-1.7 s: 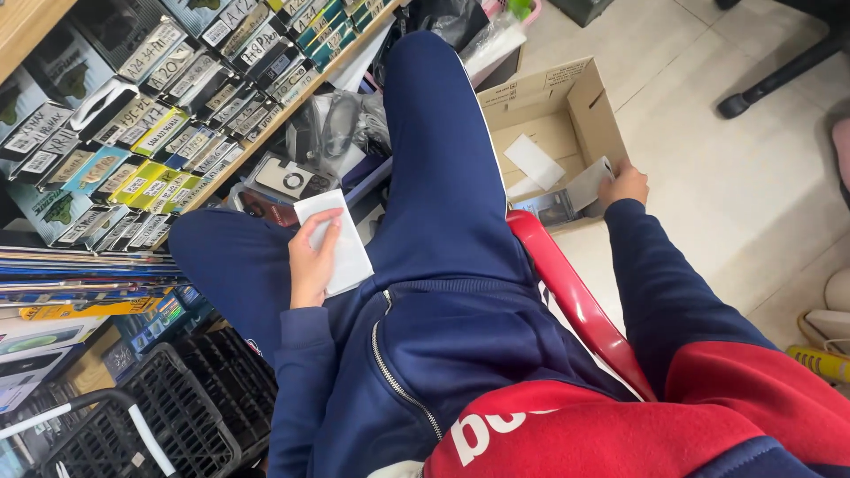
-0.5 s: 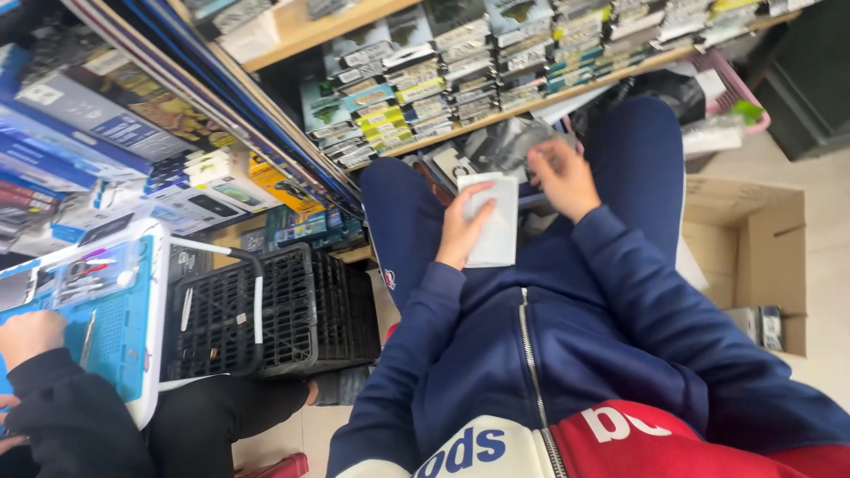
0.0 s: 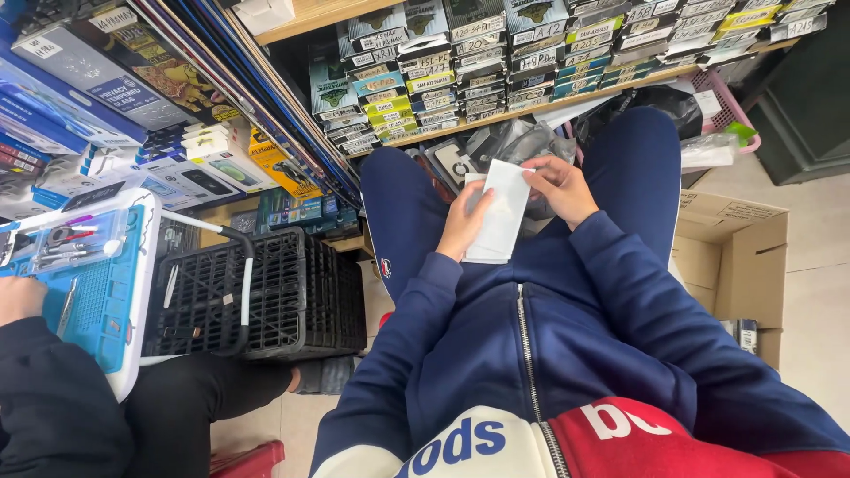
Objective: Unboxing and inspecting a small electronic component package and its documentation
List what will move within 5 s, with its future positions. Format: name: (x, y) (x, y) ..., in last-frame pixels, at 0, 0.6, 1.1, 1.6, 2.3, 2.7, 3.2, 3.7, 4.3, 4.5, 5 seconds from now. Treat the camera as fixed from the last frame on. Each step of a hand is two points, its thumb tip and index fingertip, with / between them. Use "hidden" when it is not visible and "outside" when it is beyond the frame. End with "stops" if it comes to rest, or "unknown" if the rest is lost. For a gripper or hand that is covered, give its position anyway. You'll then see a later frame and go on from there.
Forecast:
black screen protector with gold logo: hidden hidden (539, 156) (572, 141) (520, 163) (524, 167) (521, 167) (516, 161) (503, 156) (501, 155) (520, 162)
left hand: (496, 192)/(493, 184) (517, 201)/(512, 202) (512, 195)/(506, 206) (504, 195)/(505, 202) (495, 196)/(499, 196) (500, 197)/(503, 195) (499, 193)/(501, 192) (495, 189)/(497, 187) (483, 188)/(483, 183) (484, 185)/(483, 183) (495, 193)/(497, 189)
right hand: (523, 175)/(523, 168) (524, 179)/(522, 180) (534, 161)/(534, 166) (583, 138)/(580, 154) (497, 201)/(483, 188) (512, 180)/(508, 156) (513, 182)/(511, 155) (505, 190)/(499, 162) (502, 203)/(486, 193) (512, 187)/(496, 185) (500, 204)/(486, 187)

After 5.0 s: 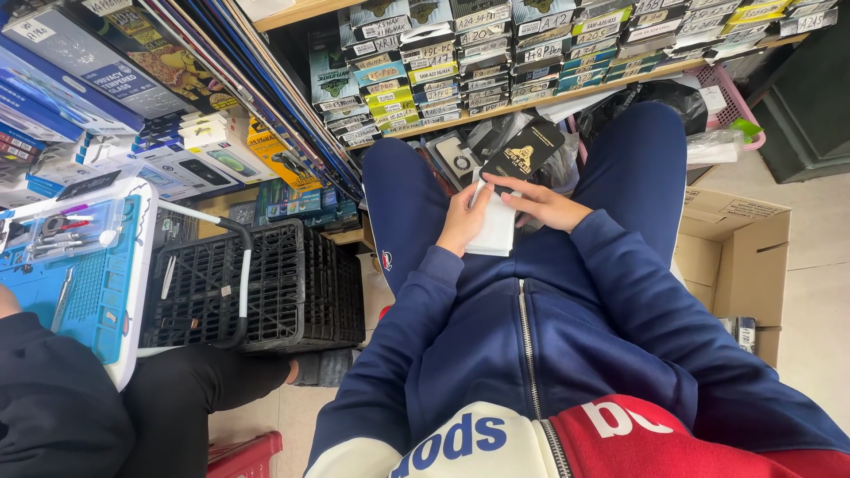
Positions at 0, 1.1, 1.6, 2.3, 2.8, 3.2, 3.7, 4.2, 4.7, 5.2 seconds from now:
black screen protector with gold logo: (522, 154) (527, 159) (519, 155) (512, 150) (505, 150) (524, 160) (527, 161) (524, 159) (516, 156) (507, 150)
right hand: (501, 197)/(487, 179) (496, 196)/(486, 171) (512, 175)/(511, 144) (539, 150)/(568, 115) (503, 198)/(488, 192) (543, 152)/(556, 123) (538, 153)/(543, 124) (510, 176)/(499, 157) (507, 180)/(494, 168) (503, 194)/(488, 181)

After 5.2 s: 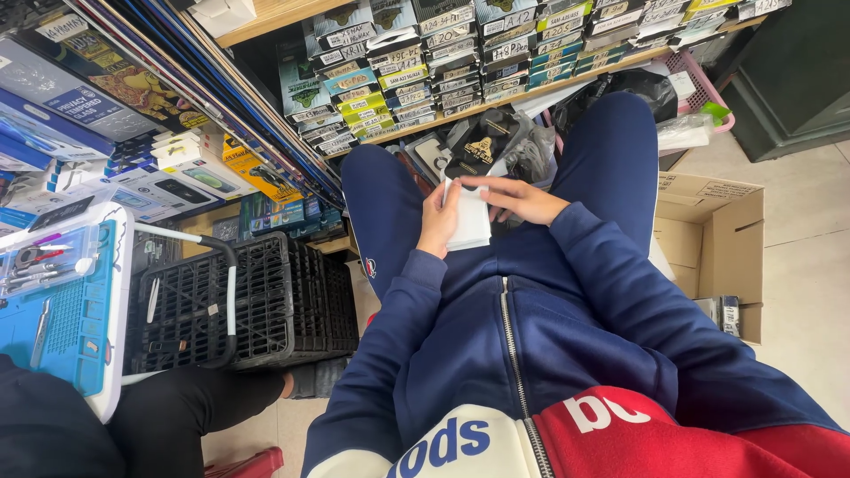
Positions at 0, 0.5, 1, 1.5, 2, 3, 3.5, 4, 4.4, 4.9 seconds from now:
stack of white paper sleeves: (469, 216) (474, 218) (475, 219) (481, 218) (476, 213) (476, 217) (470, 212) (476, 207) (483, 205) (476, 207)
black screen protector with gold logo: (481, 147) (494, 155) (496, 159) (499, 152) (529, 127) (491, 155) hidden hidden hidden hidden
white screen protector sleeve: hidden hidden hidden hidden (480, 212) (487, 208) (489, 191) (719, 128) (725, 267) (696, 305)
left hand: (463, 182)/(466, 179) (475, 184)/(478, 182) (477, 187)/(479, 185) (482, 182)/(483, 185) (480, 186)/(479, 187) (479, 183)/(483, 185) (468, 182)/(472, 181) (472, 179)/(486, 180) (482, 184)/(494, 181) (478, 185)/(487, 182)
right hand: (479, 192)/(464, 180) (514, 149)/(520, 119) (509, 152)/(515, 121) (508, 156)/(505, 155) (535, 133)/(540, 146) (497, 166)/(503, 143) (489, 175)/(495, 163) (745, 138)/(757, 129) (748, 270)/(753, 272) (702, 310)/(705, 310)

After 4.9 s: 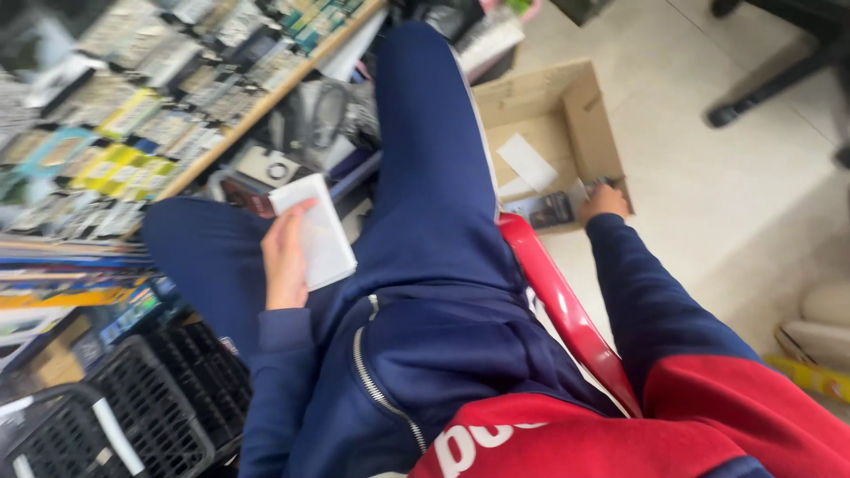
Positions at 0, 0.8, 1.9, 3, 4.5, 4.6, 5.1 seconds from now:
white screen protector sleeve: (582, 199) (562, 244) stops
left hand: (303, 210)/(313, 199) (298, 212)/(286, 193) (303, 205)/(307, 195) (307, 213)/(313, 226) (289, 209)/(296, 209) (286, 210)/(292, 209) (285, 208)/(289, 202)
right hand: (589, 200)/(593, 198) (303, 153)/(303, 140) (317, 151)/(304, 162) (303, 183)/(310, 180) unknown

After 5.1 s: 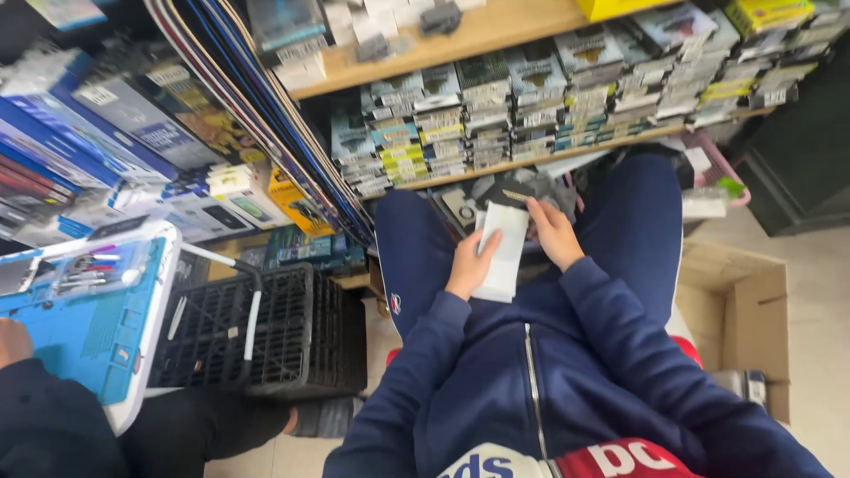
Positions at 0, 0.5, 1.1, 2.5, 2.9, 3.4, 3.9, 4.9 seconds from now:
black screen protector with gold logo: (511, 199) (533, 199) (524, 209) (520, 209) (521, 216) (521, 215) (518, 213) (508, 207)
left hand: (503, 232)/(498, 232) (512, 242)/(509, 245) (503, 235)/(504, 237) (497, 235)/(498, 231) (503, 236)/(503, 232) (501, 235)/(502, 232) (498, 233)/(499, 231) (488, 231)/(487, 226)
right hand: (525, 203)/(526, 210) (550, 198)/(549, 208) (542, 203)/(548, 210) (501, 231)/(491, 215) (534, 204)/(539, 178) (522, 210)/(520, 190) (515, 218)/(508, 203) (502, 236)/(490, 222)

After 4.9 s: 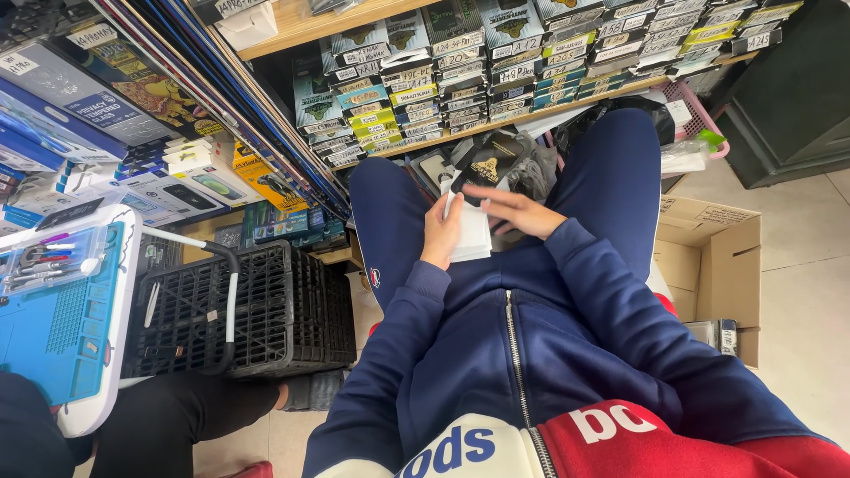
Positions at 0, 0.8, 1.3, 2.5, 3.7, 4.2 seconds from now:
black screen protector with gold logo: (487, 167) (479, 163) (492, 169) (505, 173) (488, 167) (480, 165)
right hand: (482, 198)/(469, 184) (481, 203)/(465, 197) (515, 161)/(515, 142) (477, 201)/(464, 187) (480, 200)/(467, 191) (485, 197)/(471, 178)

